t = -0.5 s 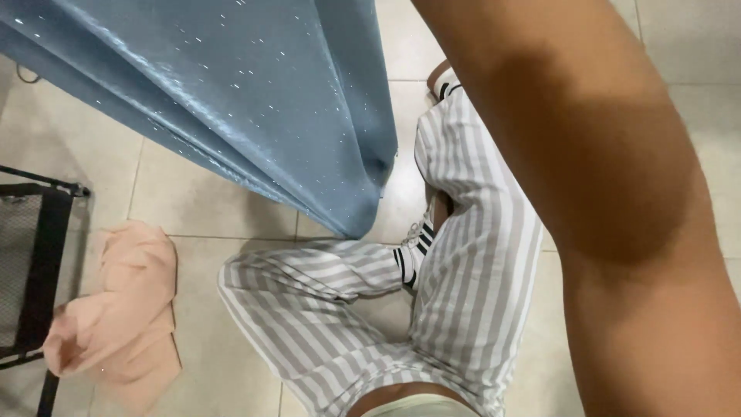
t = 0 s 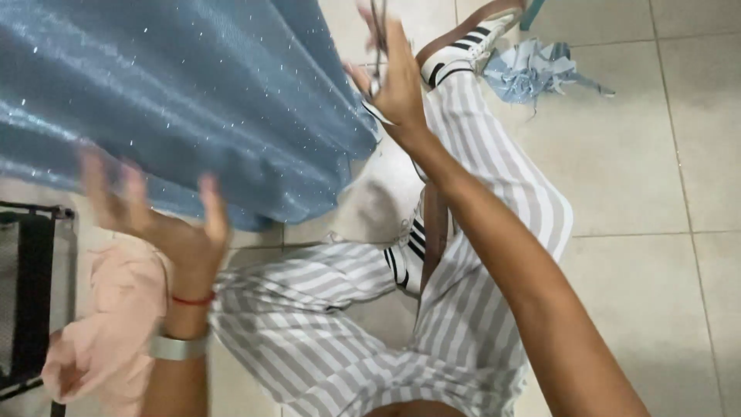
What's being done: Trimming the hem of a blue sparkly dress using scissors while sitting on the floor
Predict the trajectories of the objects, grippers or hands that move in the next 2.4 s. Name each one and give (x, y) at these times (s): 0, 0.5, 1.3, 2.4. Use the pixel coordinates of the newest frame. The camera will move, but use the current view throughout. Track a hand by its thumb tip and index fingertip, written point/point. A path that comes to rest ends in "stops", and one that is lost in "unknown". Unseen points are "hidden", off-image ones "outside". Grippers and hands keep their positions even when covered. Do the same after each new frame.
blue sparkly dress: (191, 104) (181, 113) (208, 147) (202, 170)
metal scissors: (379, 44) (369, 130) (402, 88) (350, 207)
left hand: (188, 176)/(135, 167) (298, 225)/(286, 216) (311, 268)/(312, 274) (329, 228)/(332, 241)
right hand: (338, 66)/(360, 26) (359, 140)/(369, 132) (396, 110)/(400, 96) (359, 226)/(358, 211)

